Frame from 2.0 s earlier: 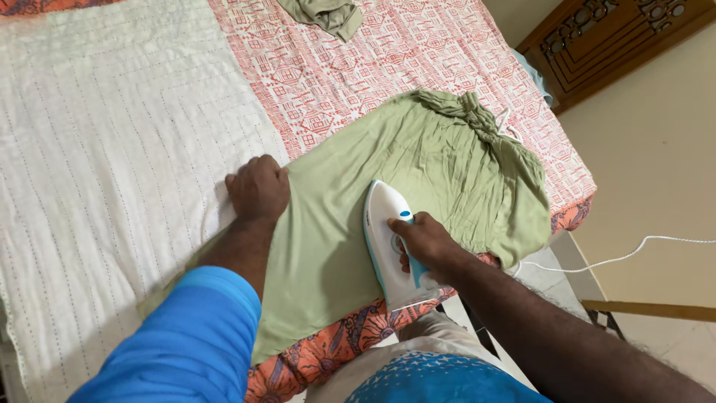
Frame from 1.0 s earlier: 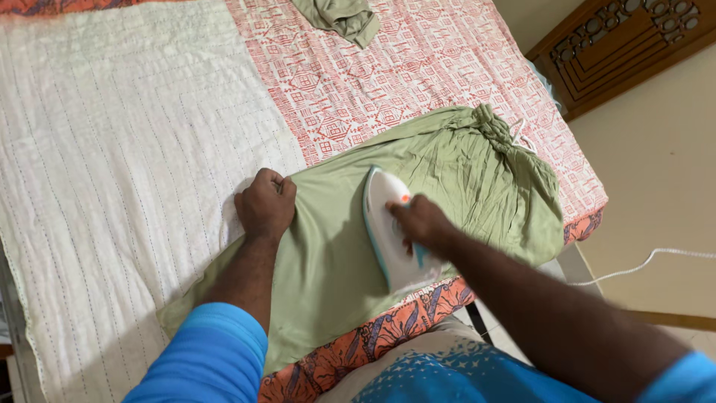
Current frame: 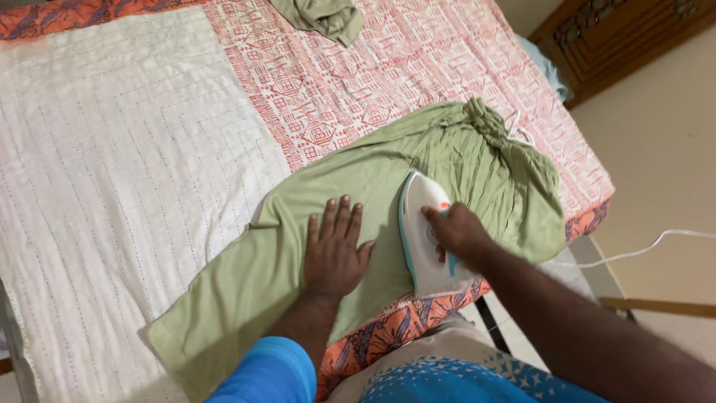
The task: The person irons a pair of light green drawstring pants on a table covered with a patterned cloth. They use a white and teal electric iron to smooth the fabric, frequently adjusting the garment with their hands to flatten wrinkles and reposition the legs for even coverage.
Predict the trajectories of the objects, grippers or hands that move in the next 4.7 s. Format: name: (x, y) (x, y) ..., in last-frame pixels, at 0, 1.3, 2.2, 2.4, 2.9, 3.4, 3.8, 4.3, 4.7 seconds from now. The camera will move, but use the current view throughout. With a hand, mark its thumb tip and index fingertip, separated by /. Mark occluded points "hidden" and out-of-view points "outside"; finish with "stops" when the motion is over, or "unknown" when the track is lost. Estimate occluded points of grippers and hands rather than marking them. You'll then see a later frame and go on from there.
white and teal electric iron: (431, 236) (454, 209) (495, 280) (506, 232) (447, 279) (457, 278) (524, 241) (510, 230) (565, 229)
left hand: (370, 239)/(355, 201) (360, 241)/(345, 201) (370, 273)/(356, 231) (404, 317)/(374, 284) (352, 345)/(300, 348) (358, 335)/(305, 333) (362, 329)/(308, 325) (366, 317)/(311, 315) (418, 259)/(369, 234)
right hand: (423, 206)/(438, 227) (455, 181)/(458, 208) (491, 287)/(484, 259) (505, 247)/(497, 214) (441, 291)/(434, 257) (452, 291)/(441, 255) (516, 255)/(506, 229) (493, 223)/(499, 207) (553, 196)/(563, 220)

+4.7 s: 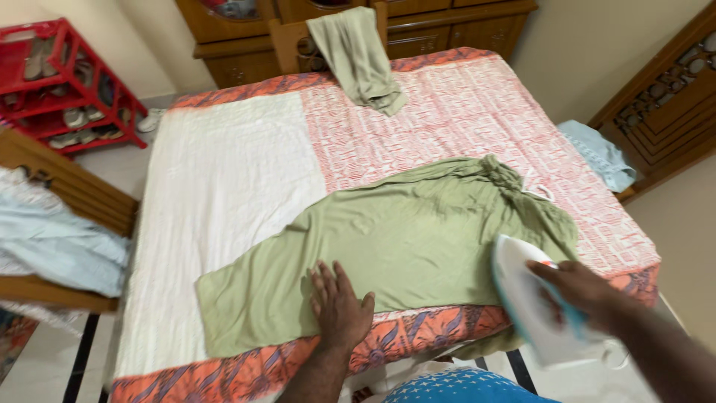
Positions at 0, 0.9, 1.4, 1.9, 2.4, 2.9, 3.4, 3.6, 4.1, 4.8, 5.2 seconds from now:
white and teal electric iron: (540, 302) (454, 280) (452, 287) (449, 291) (447, 259) (457, 247) (474, 249) (464, 259) (450, 234) (437, 229) (410, 237)
left hand: (372, 295)/(334, 262) (399, 283)/(393, 237) (393, 288)/(391, 238) (390, 292)/(388, 243) (378, 293)/(378, 243) (367, 296)/(367, 251) (364, 296)/(364, 253) unknown
right hand: (527, 264)/(541, 292) (471, 245)/(463, 265) (476, 254)/(465, 275) (473, 264)/(459, 287) (461, 229)/(451, 249) (477, 219)/(466, 237) (488, 220)/(480, 245) (476, 229)/(469, 254) (460, 202)/(455, 223) (449, 195)/(446, 213) (423, 202)/(418, 219)

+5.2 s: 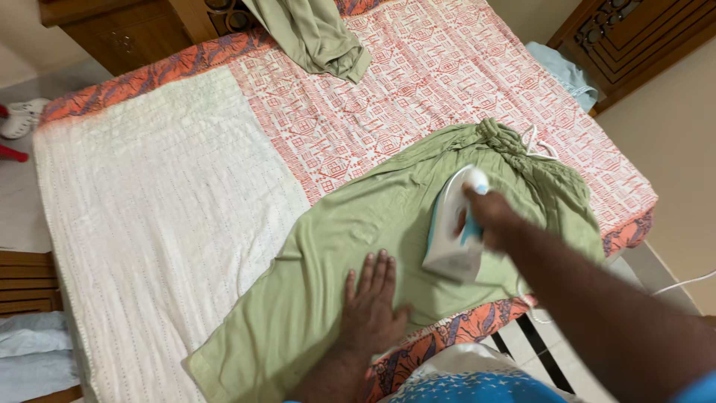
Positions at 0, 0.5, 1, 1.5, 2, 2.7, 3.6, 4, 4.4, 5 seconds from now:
white and teal electric iron: (456, 224) (434, 243) (447, 216) (427, 232) (423, 225) (418, 194) (397, 187) (387, 191) (398, 158) (412, 266)
light green drawstring pants: (397, 241) (397, 241) (397, 241) (411, 246) (414, 244) (417, 248) (404, 244) (399, 244) (384, 242) (410, 256)
left hand: (406, 308)/(386, 255) (364, 276)/(341, 236) (376, 250)/(365, 221) (383, 155)/(376, 154) (420, 166)/(412, 164) (394, 144)/(382, 143) (390, 138)/(373, 140) (385, 137)/(369, 141) (354, 168)/(342, 172) (329, 233)/(317, 233)
right hand: (466, 183)/(461, 202) (442, 206)/(440, 229) (460, 176)/(454, 192) (434, 204)/(433, 225) (428, 199)/(429, 221) (427, 160)/(422, 183) (402, 159)/(402, 183) (385, 164)/(392, 185) (397, 123)/(398, 142) (404, 240)/(419, 265)

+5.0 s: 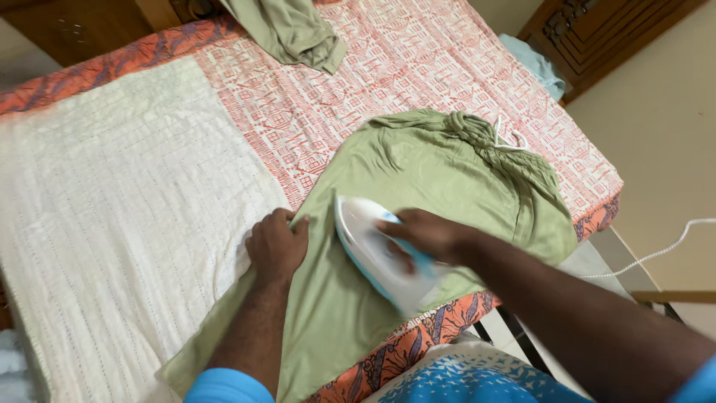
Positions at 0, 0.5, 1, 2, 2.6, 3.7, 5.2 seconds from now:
white and teal electric iron: (386, 252) (610, 135) (570, 92) (531, 130) stops
light green drawstring pants: (386, 241) (426, 225) (476, 204) (415, 245) (416, 250) (483, 231) (377, 215)
left hand: (305, 220)/(294, 219) (296, 227)/(293, 240) (314, 244)/(312, 257) (217, 270)/(206, 283) (200, 318)/(194, 322) (200, 360)/(157, 380) (319, 184)/(311, 157)
right hand: (378, 225)/(394, 250) (624, 146)/(624, 141) (557, 107)/(560, 109) (560, 163)/(576, 150) (444, 197)/(422, 159) (521, 107)/(513, 109) (393, 121)/(409, 112)

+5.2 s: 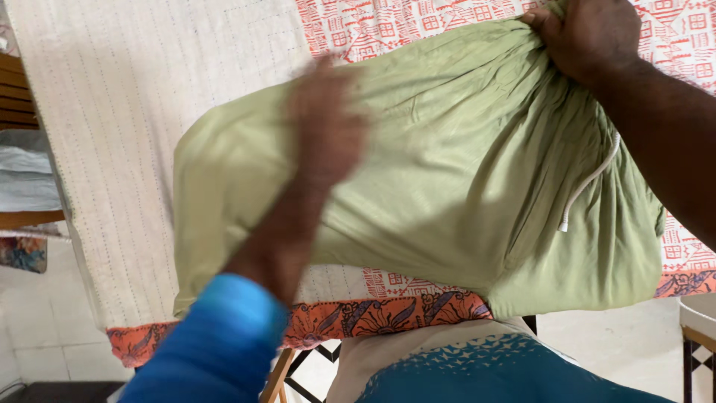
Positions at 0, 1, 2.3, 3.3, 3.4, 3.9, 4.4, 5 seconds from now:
light green drawstring pants: (425, 179) (444, 176) (424, 172) (437, 162) (436, 164) (453, 170) (373, 157) (373, 157)
left hand: (358, 119)/(356, 77) (504, 151)/(497, 107) (485, 111)/(456, 24) (470, 138)/(376, 56) (468, 140)/(372, 56) (478, 139)/(368, 73) (484, 145)/(374, 103) (449, 152)/(465, 110)

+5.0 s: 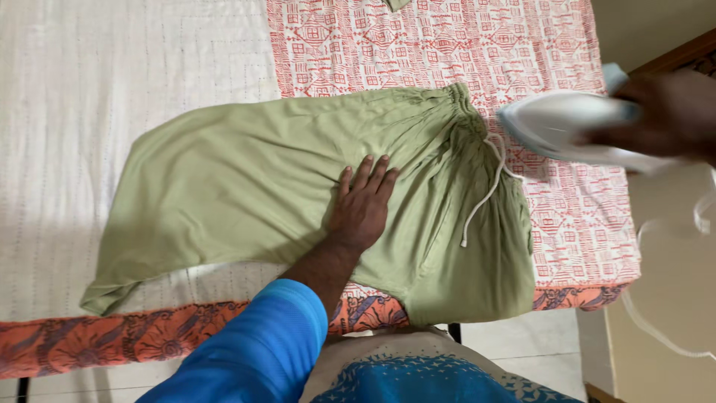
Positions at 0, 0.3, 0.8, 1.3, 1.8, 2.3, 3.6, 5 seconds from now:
white and teal electric iron: (576, 131) (387, 105) (347, 83) (396, 81) (413, 65) (381, 114) (680, 133) (471, 164)
light green drawstring pants: (330, 196) (330, 196) (330, 196) (330, 196) (330, 196) (330, 196) (379, 195) (355, 222)
left hand: (381, 196)/(394, 168) (379, 194)/(388, 166) (388, 199)/(393, 163) (387, 202)/(395, 164) (389, 200)/(398, 164) (399, 205)/(405, 178) (433, 156)/(419, 144) (409, 141)/(403, 141)
right hand: (574, 144)/(601, 113) (404, 111)/(426, 74) (362, 105)/(380, 72) (405, 100)/(422, 70) (426, 79)/(442, 44) (413, 131)/(418, 94) (659, 129)/(667, 138) (480, 202)/(487, 165)

